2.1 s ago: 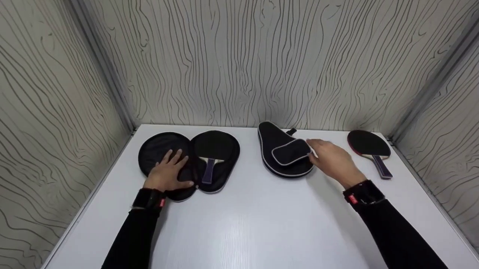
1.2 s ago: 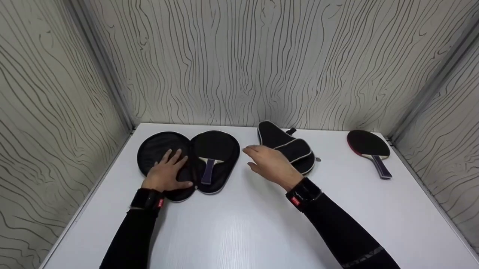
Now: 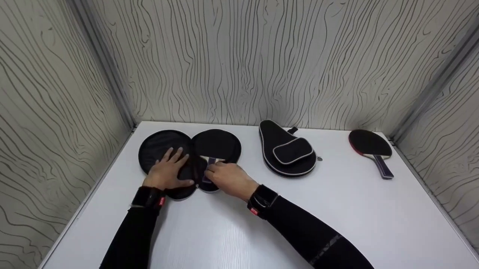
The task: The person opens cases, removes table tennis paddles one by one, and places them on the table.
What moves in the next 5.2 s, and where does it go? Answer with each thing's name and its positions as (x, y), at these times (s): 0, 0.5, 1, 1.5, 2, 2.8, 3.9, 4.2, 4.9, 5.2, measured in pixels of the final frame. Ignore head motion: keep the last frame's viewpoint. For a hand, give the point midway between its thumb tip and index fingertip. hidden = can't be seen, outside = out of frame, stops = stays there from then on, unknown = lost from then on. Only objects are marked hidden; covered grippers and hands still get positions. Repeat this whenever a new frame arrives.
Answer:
table tennis paddle with purple handle: (215, 150) (215, 151) (215, 149) (217, 144) (222, 139) (231, 136) (266, 124) (279, 124) (303, 124) (312, 126)
right hand: (217, 183) (213, 187) (215, 184) (218, 171) (231, 154) (247, 150) (283, 142) (297, 141) (322, 142) (330, 142)

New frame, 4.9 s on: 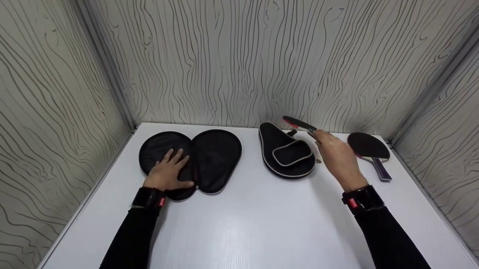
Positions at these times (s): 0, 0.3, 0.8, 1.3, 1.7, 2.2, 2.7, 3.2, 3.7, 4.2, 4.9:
red paddle case with black lining: (191, 162) (191, 162) (191, 162) (191, 162) (191, 162) (191, 162) (191, 162) (191, 162) (193, 164) (200, 167) (201, 167)
table tennis paddle with purple handle: (302, 126) (311, 128) (321, 133) (328, 138) (332, 143) (332, 146) stops
right hand: (321, 144) (329, 145) (339, 151) (344, 154) (344, 162) (338, 172) (339, 179) (331, 169) (302, 159) (268, 168) (247, 188)

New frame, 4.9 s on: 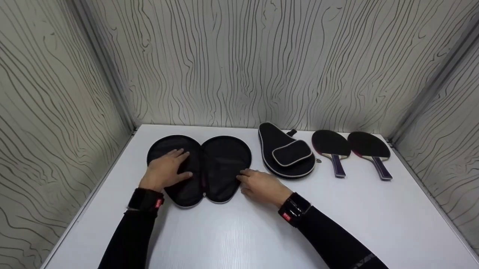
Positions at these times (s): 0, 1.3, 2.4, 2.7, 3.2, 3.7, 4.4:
red paddle case with black lining: (201, 168) (201, 168) (211, 164) (215, 164) stops
left hand: (196, 170) (160, 161) (201, 150) (212, 158) (222, 167) (219, 175) (212, 187)

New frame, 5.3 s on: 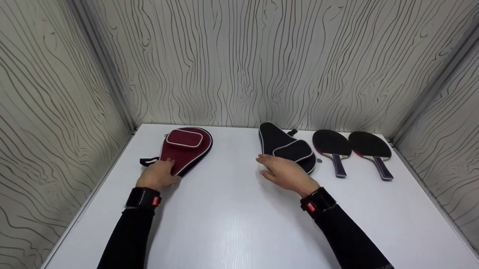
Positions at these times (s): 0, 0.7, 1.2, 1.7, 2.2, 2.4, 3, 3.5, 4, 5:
red paddle case with black lining: (183, 150) (161, 146) stops
black paddle case with white trim: (286, 151) (286, 151) (286, 152) (283, 153) (274, 156) (270, 157) (258, 161) (254, 162) (254, 162) (245, 157)
left hand: (183, 177) (163, 177) (164, 173) (173, 166) (189, 163) (201, 163) (248, 172) (263, 174) (263, 175) (248, 165)
right hand: (265, 172) (290, 162) (304, 159) (303, 159) (294, 162) (289, 163) (278, 167) (275, 168) (293, 177) (283, 187)

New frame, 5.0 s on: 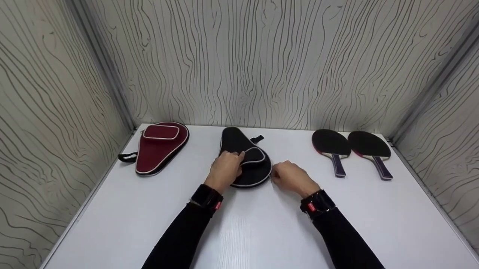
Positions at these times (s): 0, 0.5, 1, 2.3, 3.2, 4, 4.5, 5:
black paddle case with white trim: (245, 157) (244, 157) (246, 160) (255, 166) (249, 157) (266, 164) (267, 170) (258, 164)
left hand: (247, 165) (248, 166) (263, 175) (243, 174) (238, 167) (264, 191) (272, 203) (269, 194)
right hand: (282, 186) (273, 192) (291, 181) (298, 175) (281, 189) (305, 175) (306, 174) (289, 178)

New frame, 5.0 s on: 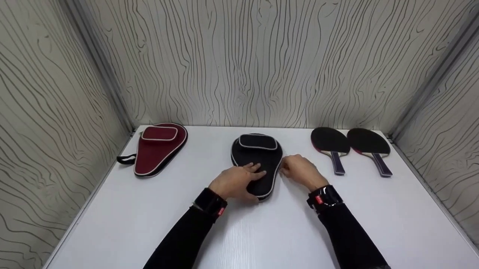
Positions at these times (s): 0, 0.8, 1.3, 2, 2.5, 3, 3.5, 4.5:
black paddle case with white trim: (257, 164) (237, 153) (232, 159) (231, 161) (231, 161) (231, 161) (251, 170) (251, 168)
left hand: (268, 193) (256, 179) (256, 181) (253, 180) (253, 180) (254, 180) (270, 200) (267, 189)
right hand: (288, 177) (268, 189) (279, 181) (282, 191) (268, 200) (261, 192) (286, 169) (285, 175)

